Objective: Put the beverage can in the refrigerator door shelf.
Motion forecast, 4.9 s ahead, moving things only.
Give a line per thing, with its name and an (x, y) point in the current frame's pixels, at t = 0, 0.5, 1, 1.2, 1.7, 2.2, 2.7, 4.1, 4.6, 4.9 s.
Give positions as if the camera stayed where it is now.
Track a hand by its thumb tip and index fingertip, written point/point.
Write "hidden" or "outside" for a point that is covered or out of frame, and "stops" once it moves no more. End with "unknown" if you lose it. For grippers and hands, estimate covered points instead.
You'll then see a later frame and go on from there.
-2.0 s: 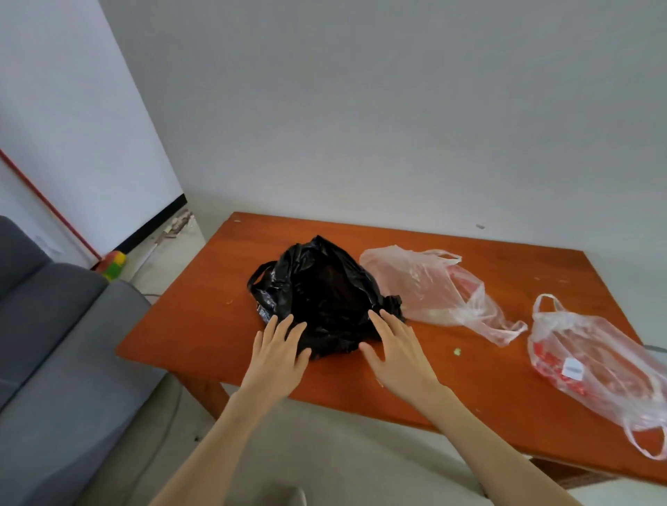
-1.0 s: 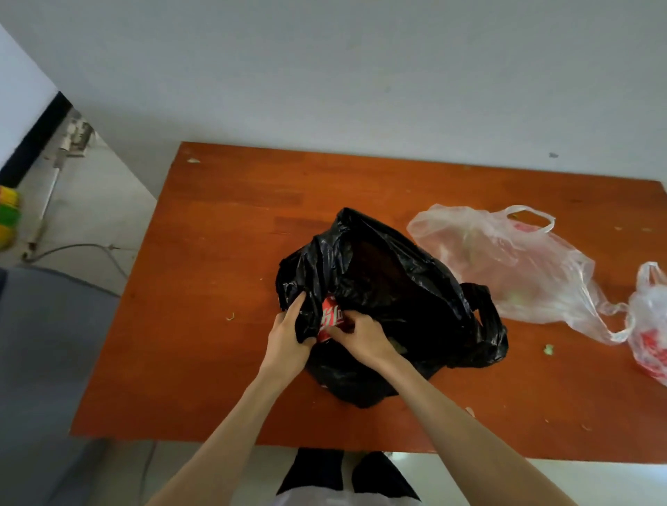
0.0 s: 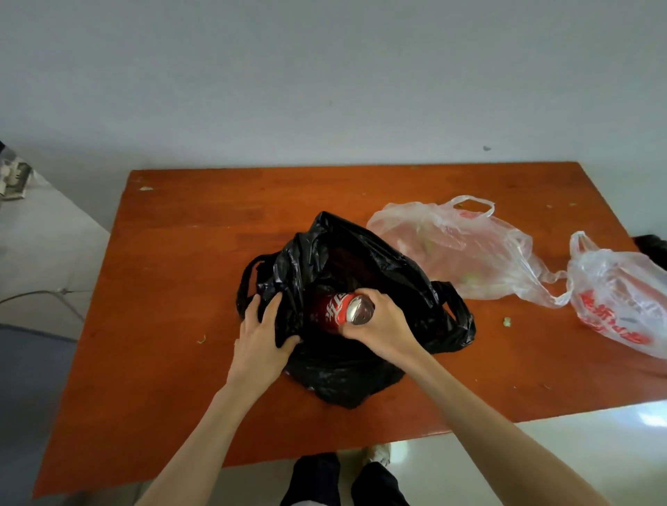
red cola can: (340, 310) (531, 339) hidden hidden hidden hidden hidden hidden hidden hidden
left hand: (297, 332)/(276, 286) (497, 373)/(496, 298) unknown
right hand: (339, 325)/(354, 288) (595, 329)/(609, 299) unknown

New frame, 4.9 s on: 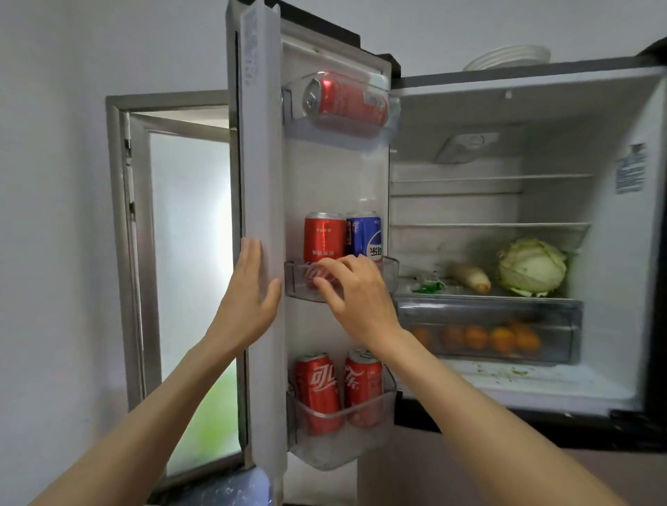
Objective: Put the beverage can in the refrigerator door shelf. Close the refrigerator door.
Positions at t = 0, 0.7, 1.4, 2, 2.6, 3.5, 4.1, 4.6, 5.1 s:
refrigerator door with torn papers: (313, 245) (361, 246) (449, 246) (436, 231) (424, 233) (429, 241) stops
refrigerator door with paper sheet and label: outside outside outside outside outside outside outside outside (633, 230)
left hand: (280, 274)/(256, 232) (356, 286)/(331, 228) (491, 282)/(494, 233) (469, 312)/(467, 271) (458, 321)/(459, 281) outside outside (622, 287)/(590, 249) (474, 285)/(470, 252)
right hand: (317, 277)/(321, 267) (445, 279)/(439, 260) (493, 334)/(497, 280) (517, 306)/(528, 284) (511, 300)/(526, 287) outside outside outside (571, 276)/(577, 238)

